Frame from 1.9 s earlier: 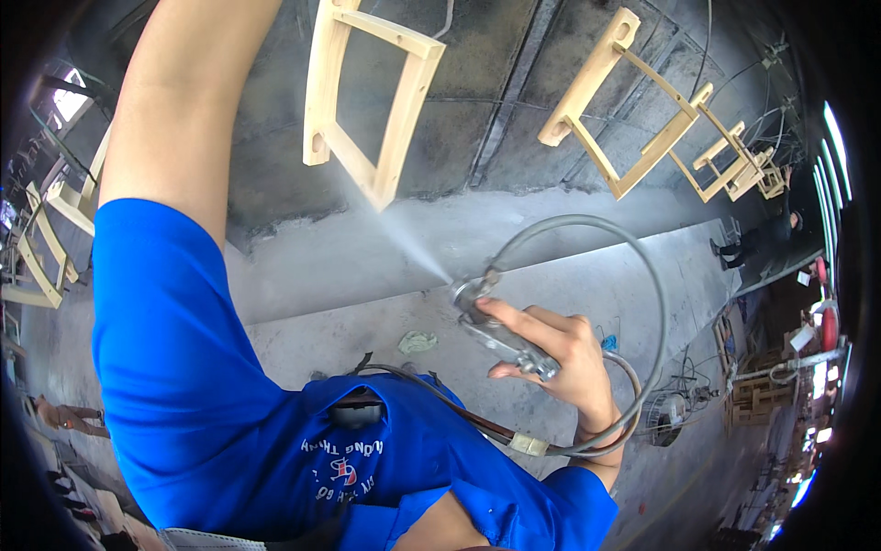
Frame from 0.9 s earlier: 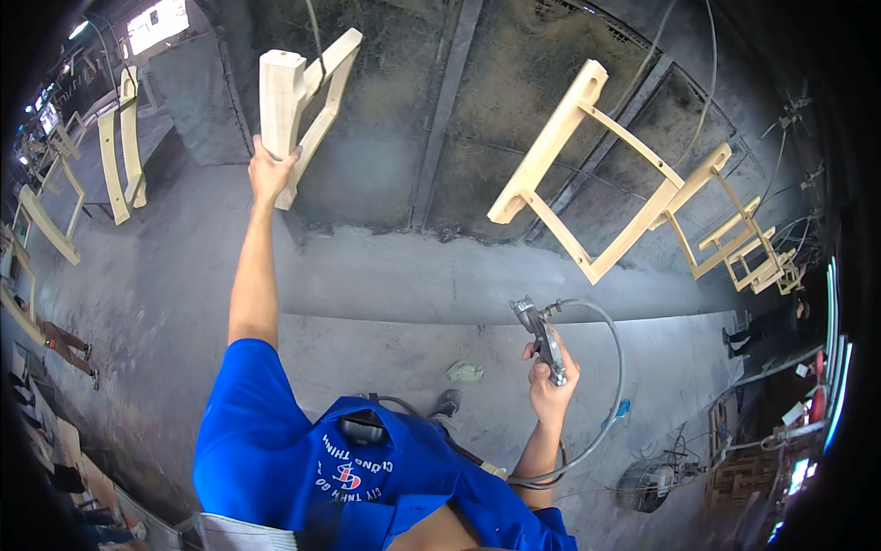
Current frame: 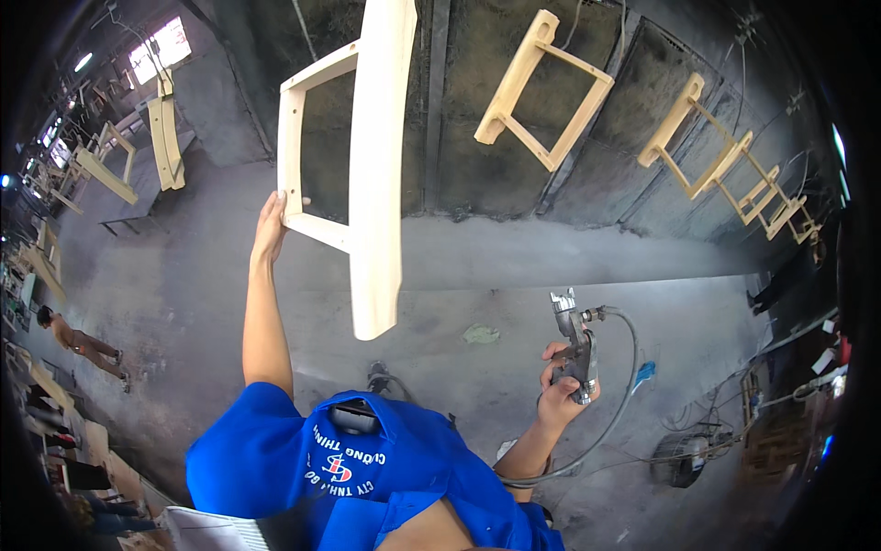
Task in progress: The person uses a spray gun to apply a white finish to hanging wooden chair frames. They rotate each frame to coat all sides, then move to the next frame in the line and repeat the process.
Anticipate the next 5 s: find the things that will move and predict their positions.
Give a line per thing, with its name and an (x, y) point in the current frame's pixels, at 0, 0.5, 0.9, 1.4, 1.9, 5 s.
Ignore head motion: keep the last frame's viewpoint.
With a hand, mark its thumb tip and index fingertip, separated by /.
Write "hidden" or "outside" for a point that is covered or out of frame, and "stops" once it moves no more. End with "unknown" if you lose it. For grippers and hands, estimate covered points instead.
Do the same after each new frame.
metal spray gun with hose: (574, 344) (501, 332) (483, 350) (446, 201) (329, 33) (411, 101)
wooden chair frame: (344, 165) (344, 149) (320, 156) (298, 124) (316, 102) hidden
left hand: (282, 191)/(297, 192) (262, 217)/(266, 212) (270, 213)/(268, 209) (287, 189)/(280, 186) (292, 165)/(287, 161) unknown
right hand: (572, 384)/(578, 327) (493, 384)/(496, 313) (480, 369)/(471, 339) (438, 203)/(441, 215) (319, 37)/(346, 48) (398, 104)/(412, 125)

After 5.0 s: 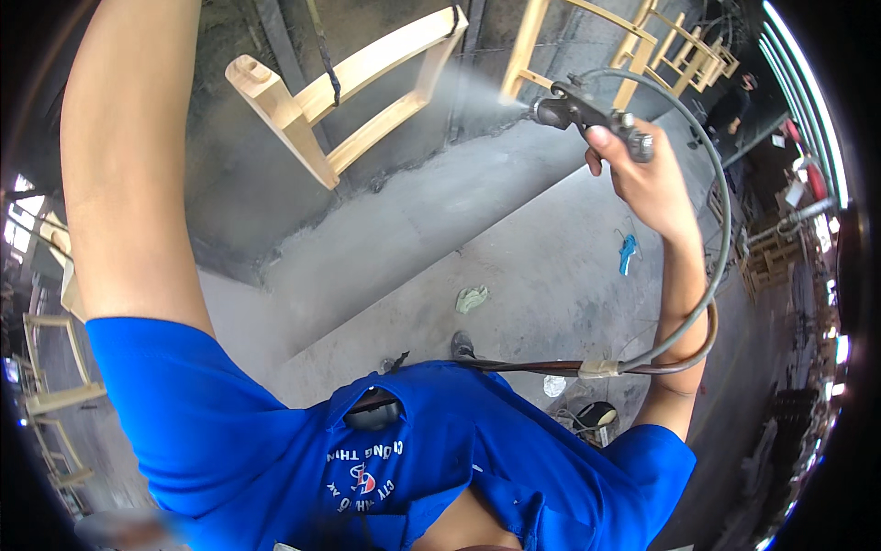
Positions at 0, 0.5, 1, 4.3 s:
metal spray gun with hose: (589, 117) (549, 185) (602, 226) (507, 272)
wooden chair frame: hidden hidden (357, 112) (375, 108)
right hand: (584, 128)/(586, 152) (534, 217)/(542, 157) (626, 241)/(575, 240) (508, 274)/(506, 290)

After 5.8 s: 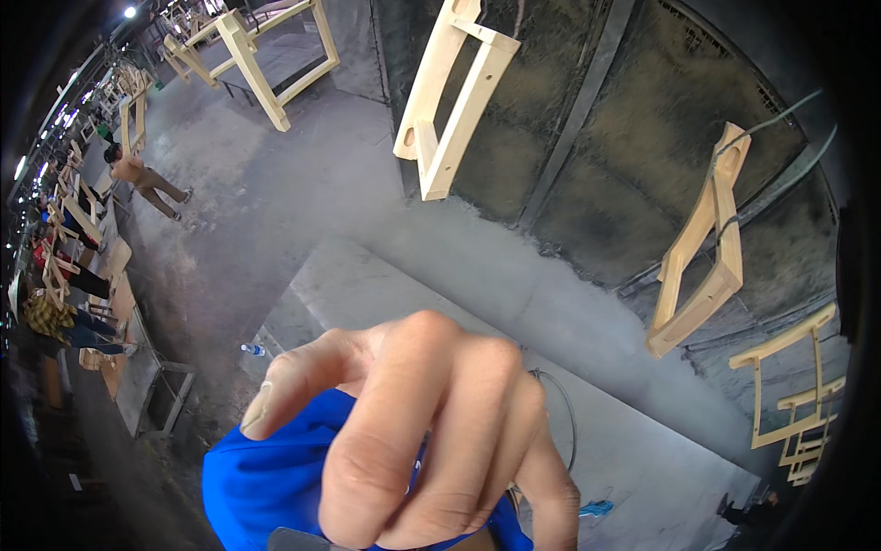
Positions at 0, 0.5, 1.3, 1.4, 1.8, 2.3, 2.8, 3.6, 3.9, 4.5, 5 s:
metal spray gun with hose: hidden (479, 340) (431, 337) (433, 337) (427, 329) (450, 356) (480, 444) (634, 520) (617, 521) (602, 432) (613, 453)
wooden chair frame: (452, 96) (452, 96) (452, 96) (452, 96) (452, 96) (452, 96) (571, 146) (517, 114) (533, 112) (543, 155) (538, 161)
left hand: (213, 398)/(325, 518) (419, 319)/(425, 325) (381, 413)/(379, 417) (381, 412)/(379, 417) (363, 394)/(370, 395) (352, 398)/(350, 387) (587, 264)/(588, 243) (524, 161)/(520, 152) (505, 171)/(512, 170) (530, 191)/(527, 188) (535, 197)/(530, 198)
right hand: (524, 390)/(513, 400) (473, 341)/(461, 349) (423, 335)/(410, 340) (421, 334)/(410, 340) (421, 329)/(410, 338) (450, 360)/(433, 363) (478, 445)/(460, 439) outside/(573, 544) outside/(620, 500) (584, 499)/(601, 409) (606, 506)/(614, 430)

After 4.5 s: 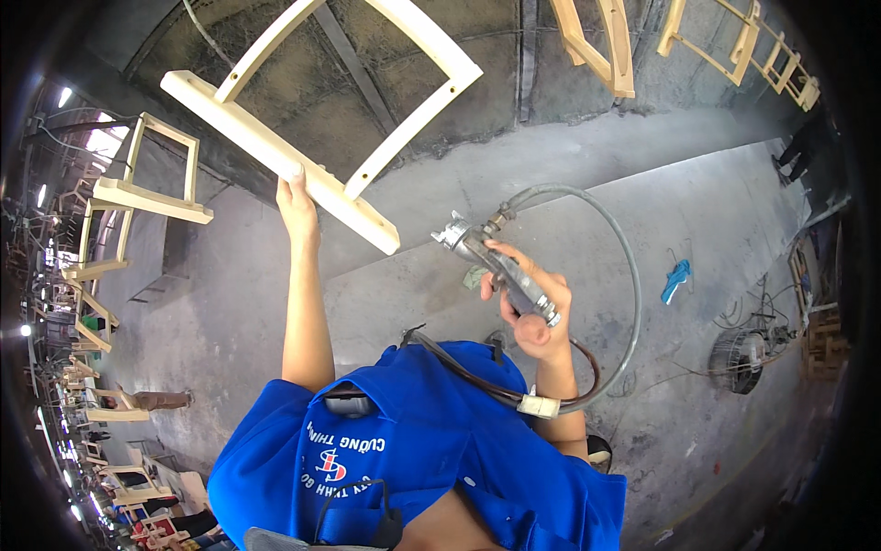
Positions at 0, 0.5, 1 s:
metal spray gun with hose: (498, 264) (566, 263) (597, 144)
wooden chair frame: (324, 117) (323, 123) (325, 94)
left hand: (294, 165)/(304, 161) (288, 168)/(304, 166) (320, 139)/(319, 137)
right hand: (541, 346)/(491, 243) (609, 320)/(553, 242) (621, 160)/(593, 142)

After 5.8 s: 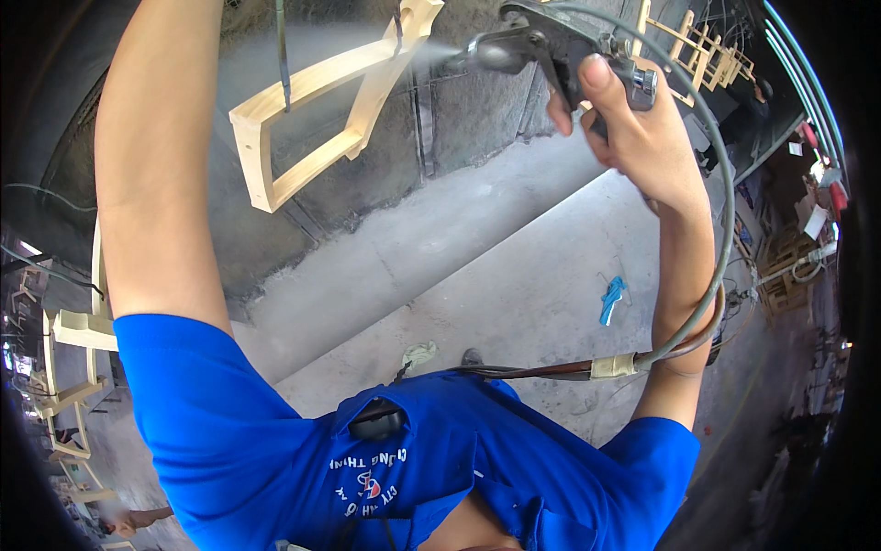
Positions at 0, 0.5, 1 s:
metal spray gun with hose: (557, 58) (487, 234) (541, 277)
right hand: (571, 63)/(554, 99) (484, 258)/(480, 211) (542, 327)/(535, 255)

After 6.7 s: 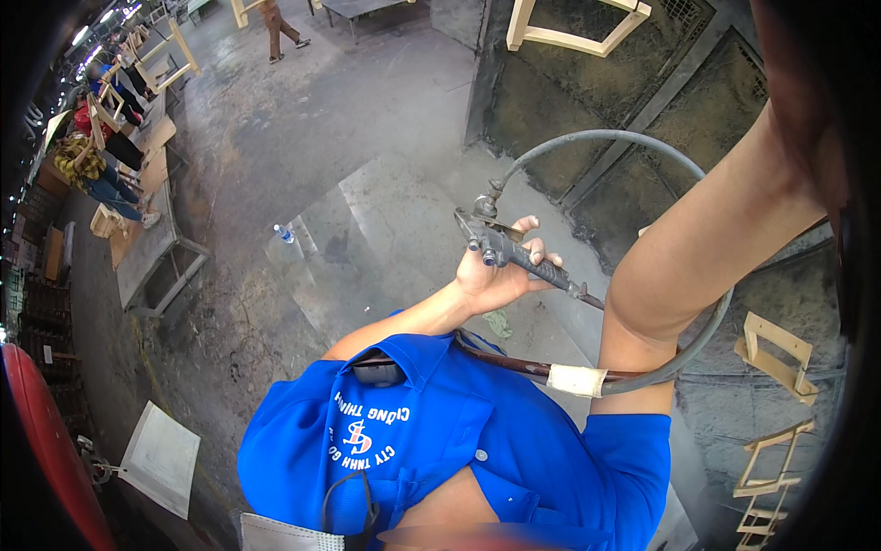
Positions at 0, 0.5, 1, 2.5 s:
metal spray gun with hose: (507, 248) (508, 248) (504, 244) (654, 398)
wooden chair frame: (578, 25) (578, 25) (578, 25) (747, 255)
left hand: (491, 218)/(534, 223) (494, 220)/(535, 222) (488, 217)/(529, 224) (737, 273)/(732, 249)

